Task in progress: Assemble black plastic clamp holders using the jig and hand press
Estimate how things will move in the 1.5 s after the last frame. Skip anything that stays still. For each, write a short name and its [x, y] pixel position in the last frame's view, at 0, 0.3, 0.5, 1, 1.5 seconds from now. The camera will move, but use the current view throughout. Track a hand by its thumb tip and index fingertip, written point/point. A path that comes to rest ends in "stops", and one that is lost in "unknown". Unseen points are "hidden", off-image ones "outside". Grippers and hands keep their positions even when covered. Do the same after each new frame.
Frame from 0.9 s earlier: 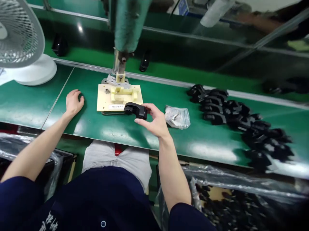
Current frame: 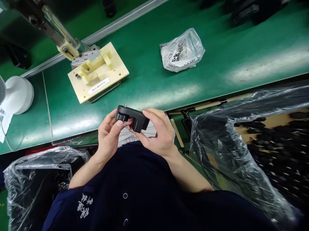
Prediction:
black clamp arm with knob: [133, 117] [132, 115] [128, 116] [127, 118] [121, 120]
left hand: [122, 118]/[123, 110] [117, 114]/[122, 110] [117, 114]/[118, 105] [106, 113]/[112, 106] [104, 117]/[115, 108]
right hand: [133, 125]/[141, 110] [131, 126]/[139, 109] [128, 129]/[135, 110] [126, 132]/[133, 110] [133, 126]/[127, 131]

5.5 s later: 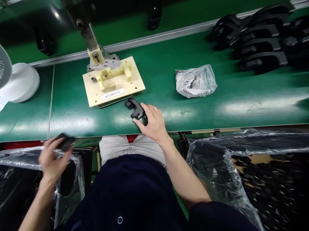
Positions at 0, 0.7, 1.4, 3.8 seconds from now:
black clamp arm with knob: [136, 108] [134, 108] [155, 107] [153, 106]
black ribbed clamp arm: [65, 142] [109, 120] [114, 120] [114, 117]
left hand: [79, 141]/[75, 135] [108, 122]/[108, 113] [111, 126]/[106, 114] [137, 207]/[145, 187]
right hand: [133, 119]/[138, 103] [127, 115]/[136, 100] [146, 113]/[165, 95] [147, 115]/[156, 104]

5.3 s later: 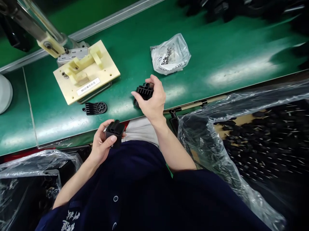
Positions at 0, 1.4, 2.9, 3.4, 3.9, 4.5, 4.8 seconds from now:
black clamp arm with knob: [144, 92] [144, 89] [152, 90] [151, 90] [148, 115] [123, 137] [118, 137]
black clamp arm with knob: [115, 132] [120, 91] stops
black rectangular clamp housing: [17, 35] [17, 35] [24, 67] [135, 134] [137, 159] [100, 137] [95, 136]
left hand: [116, 134]/[112, 120] [59, 111]/[55, 103] [36, 68]/[29, 70] [122, 139]/[111, 132] [122, 150]/[142, 149] [91, 132]/[101, 130] [93, 138]/[98, 132]
right hand: [132, 92]/[146, 73] [136, 91]/[148, 77] [146, 91]/[154, 79] [159, 77]/[140, 88] [150, 108]/[139, 113] [116, 149]/[123, 145] [115, 146]/[118, 140]

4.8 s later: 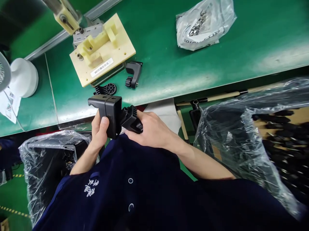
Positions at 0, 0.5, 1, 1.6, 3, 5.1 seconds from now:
black clamp arm with knob: [131, 120] [127, 120] [120, 116] [122, 121] [151, 81] hidden
black rectangular clamp housing: [108, 114] [109, 117] [104, 122] [106, 123] [117, 91] outside
left hand: [106, 117]/[111, 114] [111, 120]/[114, 113] [104, 121]/[110, 114] [108, 123]/[111, 119] [123, 93]/[123, 89] [121, 110]/[126, 106]
right hand: [127, 129]/[131, 123] [126, 123]/[128, 117] [133, 115]/[129, 115] [131, 120]/[128, 119] [120, 120]/[125, 103] outside

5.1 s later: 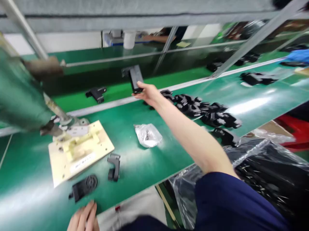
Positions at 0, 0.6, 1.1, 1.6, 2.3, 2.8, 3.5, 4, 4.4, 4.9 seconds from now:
black ribbed clamp arm: [84, 187] [84, 187] [68, 186] outside [142, 180] [127, 192] [119, 214] [120, 202] [118, 208] [124, 209]
black rectangular clamp housing: [135, 78] [102, 199] [101, 189] [101, 189] [101, 189] [90, 199] [78, 213] [83, 220] [91, 225] [77, 210]
left hand: [90, 205]/[97, 198] [82, 228]/[62, 226] [74, 189]/[64, 174] outside [91, 201]/[79, 174] [86, 204]/[76, 177] [63, 189]/[86, 184] [69, 193]/[90, 188] [77, 201]/[95, 195] [67, 192]/[82, 187]
right hand: [139, 82]/[136, 86] [114, 202]/[109, 183] [110, 194]/[109, 171] [112, 230]/[114, 195] [130, 187]/[131, 168] [129, 184]/[120, 181] [118, 218]/[106, 200] [122, 192]/[111, 196] [120, 194]/[110, 200] [126, 197]/[121, 195]

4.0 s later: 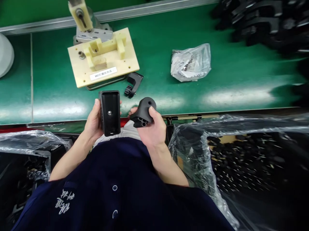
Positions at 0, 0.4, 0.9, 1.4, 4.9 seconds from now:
black ribbed clamp arm: [143, 112] [142, 115] [147, 117] [153, 109] [134, 141]
black rectangular clamp housing: [110, 113] [116, 118] [105, 108] [105, 98] [106, 102]
left hand: [99, 93]/[116, 98] [106, 99]/[120, 105] [97, 92]/[108, 99] [109, 101]/[96, 88] [132, 134]/[142, 138]
right hand: [149, 105]/[136, 107] [146, 105]/[134, 110] [154, 106]/[146, 108] [158, 101]/[152, 103] [276, 124]/[252, 127]

